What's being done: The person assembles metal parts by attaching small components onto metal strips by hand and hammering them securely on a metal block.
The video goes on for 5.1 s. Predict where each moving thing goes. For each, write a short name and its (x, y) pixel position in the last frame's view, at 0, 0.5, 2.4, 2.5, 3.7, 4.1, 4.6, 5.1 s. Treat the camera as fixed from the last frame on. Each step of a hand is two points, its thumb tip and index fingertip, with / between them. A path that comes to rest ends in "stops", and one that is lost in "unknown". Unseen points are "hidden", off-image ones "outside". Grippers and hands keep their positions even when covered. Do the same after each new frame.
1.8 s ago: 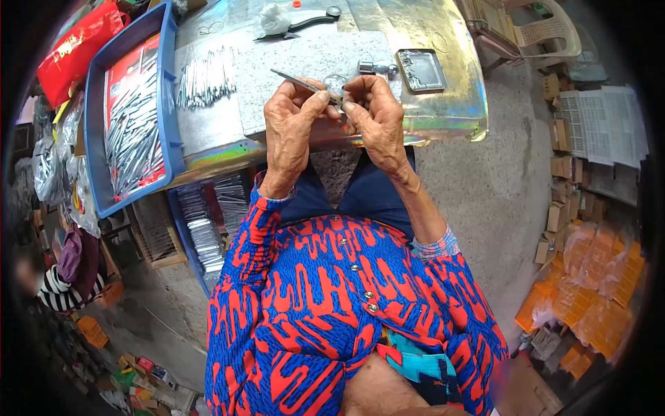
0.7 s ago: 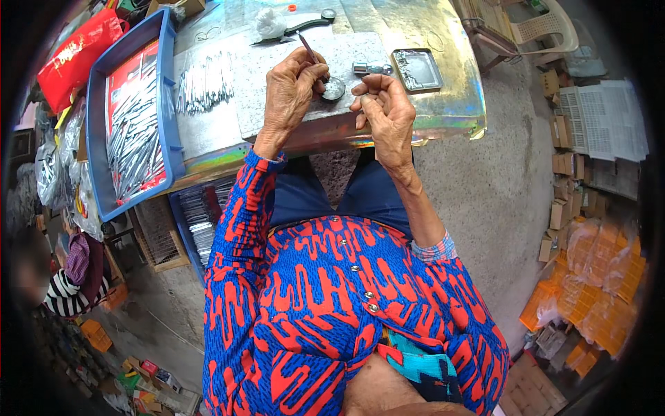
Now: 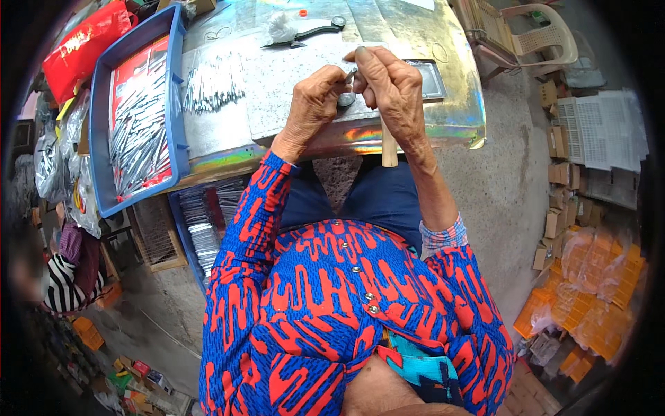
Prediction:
thin metal strip: (350, 76) (349, 87) (330, 60) (333, 59) (206, 66) hidden hidden hidden
left hand: (343, 85)/(343, 82) (344, 85)/(342, 85) (332, 71)/(335, 74) (332, 72)/(335, 76) (211, 80)/(209, 83) (199, 85)/(196, 82) (152, 134)/(152, 130) (163, 142)/(158, 136)
right hand: (359, 56)/(351, 67) (349, 107)/(356, 91) (391, 95)/(395, 90) (384, 89)/(387, 81) (382, 86)/(371, 81) (388, 94)/(378, 89) (402, 92)/(392, 87) (414, 90)/(405, 86)

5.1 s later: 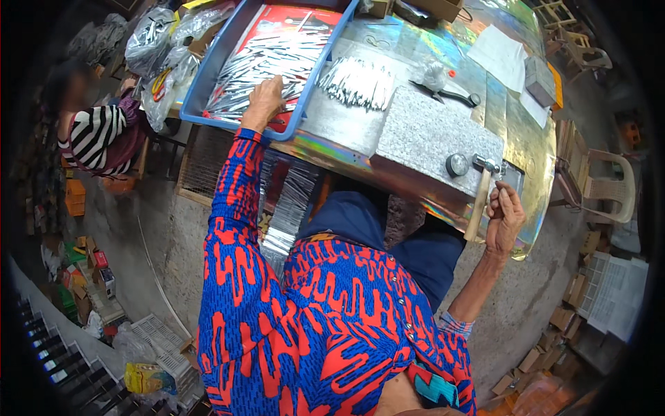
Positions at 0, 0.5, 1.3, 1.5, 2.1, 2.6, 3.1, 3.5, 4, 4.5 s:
thin metal strip: hidden hidden (414, 141) (422, 154) (440, 165) (467, 171) (469, 161) (466, 164) (465, 162) (460, 161)
left hand: (278, 97)/(277, 88) (276, 76)/(277, 72) (414, 142)/(416, 140) (424, 154)/(425, 152) (439, 163)/(443, 160) (467, 172)/(470, 167) (467, 160)/(470, 157) (461, 161)/(467, 158) (465, 164)/(468, 158) (462, 166)/(464, 159)
right hand: (506, 191)/(501, 184) (509, 186)/(508, 181) (504, 174)/(506, 172) (502, 176)/(505, 177) (517, 187)/(515, 189) (510, 185)/(511, 187) (498, 190)/(505, 181) (489, 190)/(496, 181) (484, 193)/(490, 188) (479, 194)/(485, 190)

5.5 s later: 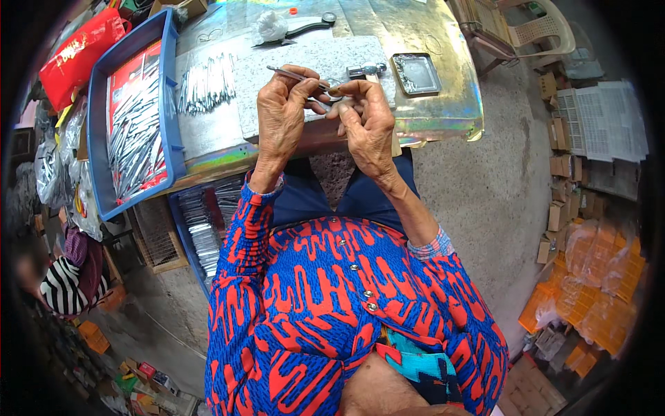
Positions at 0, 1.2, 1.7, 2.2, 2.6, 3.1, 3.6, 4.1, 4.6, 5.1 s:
hammer with wooden handle: (372, 77) (372, 77) (372, 77) (372, 77) (372, 77) (401, 63) (392, 80) (376, 91) stops
thin metal strip: (301, 80) (318, 61) (338, 68) (336, 78) (339, 89) (338, 91) (342, 90) (320, 57) (322, 65) (313, 74)
left hand: (314, 79)/(317, 79) (324, 64)/(327, 67) (335, 79)/(333, 76) (333, 79)/(330, 79) (332, 79)/(334, 79) (330, 80)/(334, 80) (335, 80)/(338, 77) (318, 67)/(321, 72) (315, 73)/(322, 81) (309, 93)/(312, 103)
right hand: (345, 106)/(344, 91) (372, 103)/(376, 91) (360, 55)/(351, 53) (340, 86)/(341, 83) (381, 110)/(393, 103) (411, 107)/(414, 95) (398, 102)/(398, 111) (390, 100)/(402, 102) (338, 54)/(321, 55) (343, 45)/(319, 56)

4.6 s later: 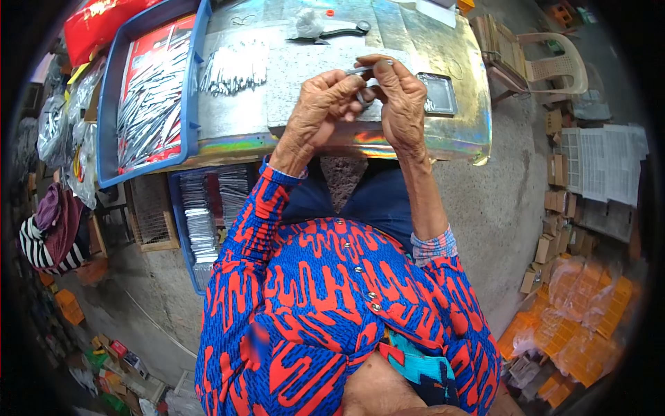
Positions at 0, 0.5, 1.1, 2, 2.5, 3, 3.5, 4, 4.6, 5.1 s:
thin metal strip: hidden hidden hidden hidden (179, 74) (324, 113) (346, 124) (364, 113) (367, 87) (357, 87)
left hand: (354, 77)/(358, 85) (348, 94)/(348, 105) (248, 59)/(243, 60) (174, 114)/(174, 111) (175, 74)/(177, 66) (310, 100)/(319, 94) (348, 121)/(344, 110) (367, 113)/(367, 108) (368, 87)/(370, 84) (353, 81)/(356, 82)
right hand: (382, 64)/(364, 61) (389, 57)/(363, 62) (389, 101)/(378, 97) (429, 102)/(419, 94) (450, 108)/(448, 103) (437, 103)/(436, 101) (431, 97)/(434, 97) (440, 94)/(441, 98) (428, 96)/(423, 88) (391, 102)/(387, 84)

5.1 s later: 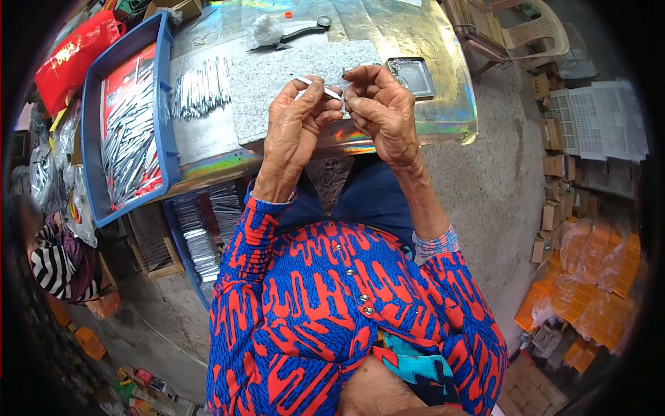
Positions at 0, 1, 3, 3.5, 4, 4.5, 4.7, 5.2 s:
thin metal strip: (319, 87) (308, 106) (305, 104) (305, 67) (304, 61) (319, 64) (329, 70) (329, 78)
left hand: (314, 83)/(318, 82) (314, 104)/(316, 101) (316, 102)/(317, 101) (316, 70)/(319, 73) (319, 68)/(321, 70) (328, 72)/(328, 76) (331, 78)/(330, 79) (333, 85)/(330, 81)
right hand: (355, 97)/(349, 79) (362, 105)/(347, 97) (347, 119)/(348, 110) (358, 105)/(357, 89) (372, 109)/(372, 95) (367, 104)/(366, 91) (364, 91)/(363, 79) (335, 63)/(329, 76)

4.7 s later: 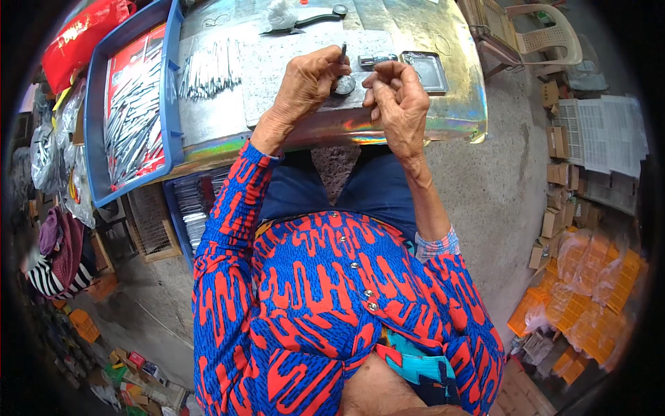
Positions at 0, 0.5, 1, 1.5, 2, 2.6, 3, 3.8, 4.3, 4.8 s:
hammer with wooden handle: (378, 60) (378, 60) (378, 60) (393, 92) (393, 82) (393, 93) (367, 69) stops
thin metal strip: (343, 57) (343, 64) (348, 75) (349, 81) (351, 81) (335, 68) (342, 58) (324, 59) hidden hidden
left hand: (345, 65)/(343, 66) (346, 72)/(344, 68) (343, 69)/(343, 68) (343, 70)/(345, 71) (345, 73)/(347, 72) (337, 62)/(341, 65) (338, 65)/(340, 75) (310, 80)/(315, 87) (225, 57)/(221, 58) (157, 125)/(156, 123)
right hand: (379, 81)/(378, 68) (352, 48)/(344, 62) (344, 97)/(355, 88) (403, 110)/(397, 116) (415, 113)/(424, 107) (400, 109)/(393, 127) (374, 74)/(374, 58) (376, 36)/(351, 44) (376, 75)/(363, 73) (386, 74)/(374, 71)

